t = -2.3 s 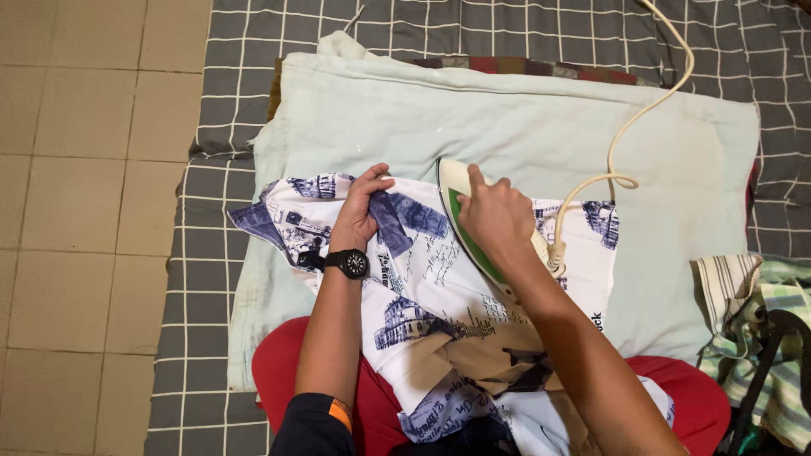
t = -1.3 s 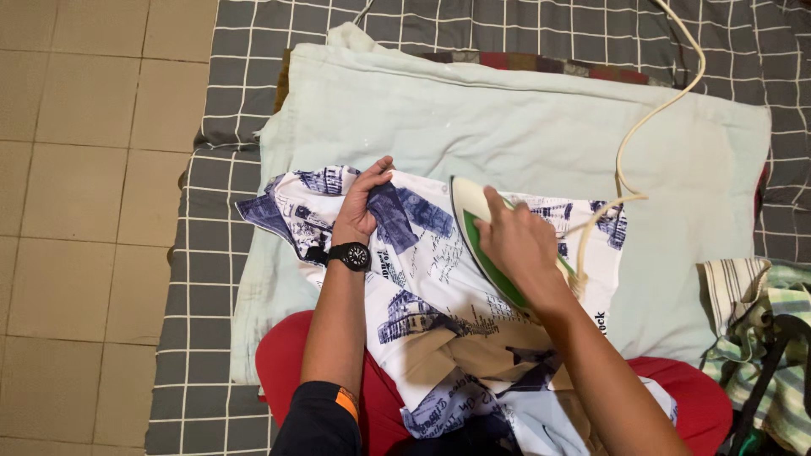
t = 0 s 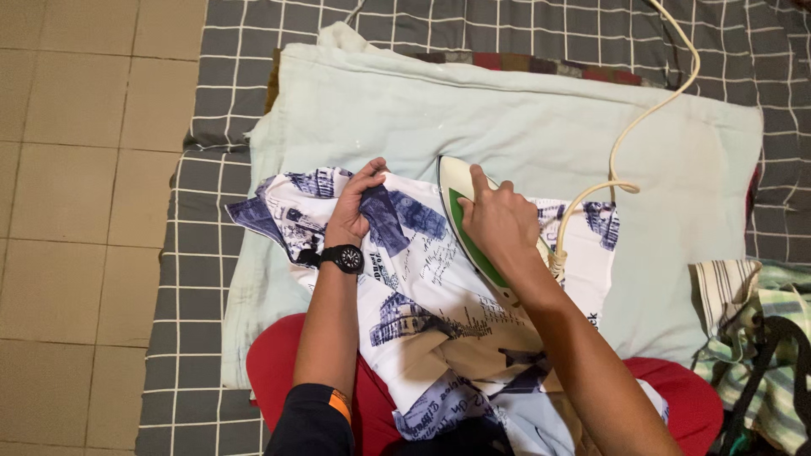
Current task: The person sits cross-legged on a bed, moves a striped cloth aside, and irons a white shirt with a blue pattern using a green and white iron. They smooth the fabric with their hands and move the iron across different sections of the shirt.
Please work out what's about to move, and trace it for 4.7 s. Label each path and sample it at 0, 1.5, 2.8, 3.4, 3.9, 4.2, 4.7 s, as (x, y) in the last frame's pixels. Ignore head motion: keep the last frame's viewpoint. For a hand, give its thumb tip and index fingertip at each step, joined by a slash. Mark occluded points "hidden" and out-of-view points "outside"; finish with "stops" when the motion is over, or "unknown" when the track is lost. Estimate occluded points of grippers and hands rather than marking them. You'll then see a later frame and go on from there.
green and white iron: (485, 231) (488, 231) (528, 256) (494, 241) (626, 283) (708, 217) (698, 179)
white shirt with blue pattern: (435, 289) (435, 286) (444, 288) (433, 287) (451, 293) (439, 287) (420, 280)
left hand: (382, 178)/(382, 161) (379, 183)/(384, 161) (346, 164)/(324, 158) (349, 159)/(323, 138) (519, 293)/(524, 235) (559, 287)/(562, 235) (611, 273)/(599, 218)
right hand: (460, 203)/(477, 166) (463, 208)/(476, 172) (484, 259)/(481, 222) (453, 249)/(446, 213) (591, 278)/(595, 239) (688, 234)/(737, 204) (663, 193)/(720, 192)

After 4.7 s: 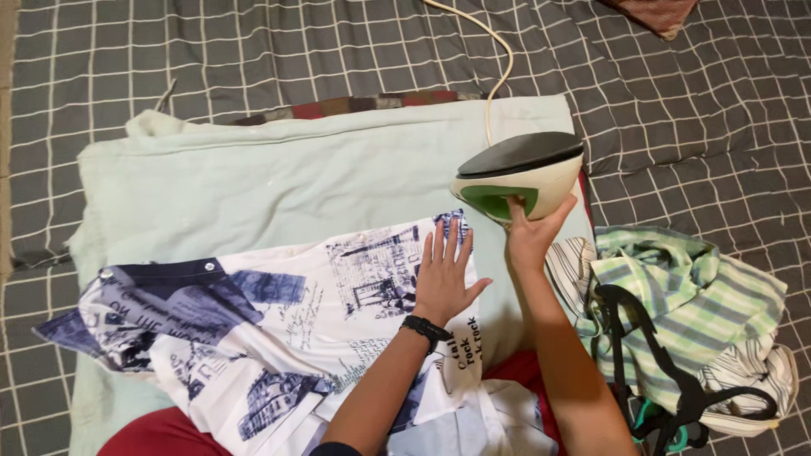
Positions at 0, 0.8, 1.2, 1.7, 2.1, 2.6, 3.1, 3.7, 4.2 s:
white shirt with blue pattern: (304, 336) (339, 330) (371, 317) (389, 325) (386, 341) (393, 345) (381, 337) (391, 355) (397, 354)
left hand: (491, 279)/(468, 229) (362, 371)/(350, 320) (404, 383)/(416, 362) (343, 388)/(350, 364) (349, 425)/(360, 386) (281, 266)/(279, 255) (321, 399)/(318, 337) (310, 388)/(319, 352) (241, 266)/(236, 254)
right hand: (509, 195)/(555, 183) (452, 283)/(470, 251) (548, 281)/(551, 249) (492, 320)/(508, 295) (478, 395)/(489, 387) (510, 263)/(507, 253) (449, 372)/(447, 333) (521, 411)/(514, 397) (496, 246)/(495, 232)

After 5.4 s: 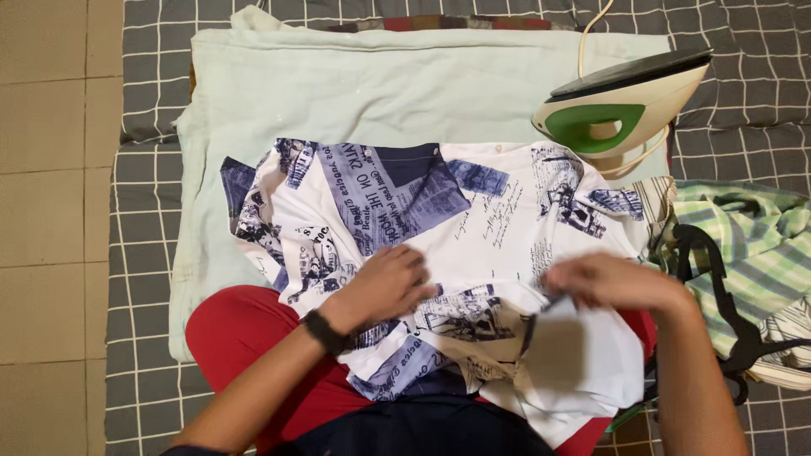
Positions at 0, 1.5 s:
left hand: (433, 292)/(422, 278) (494, 235)/(505, 227)
right hand: (551, 277)/(547, 282) (605, 220)/(625, 200)

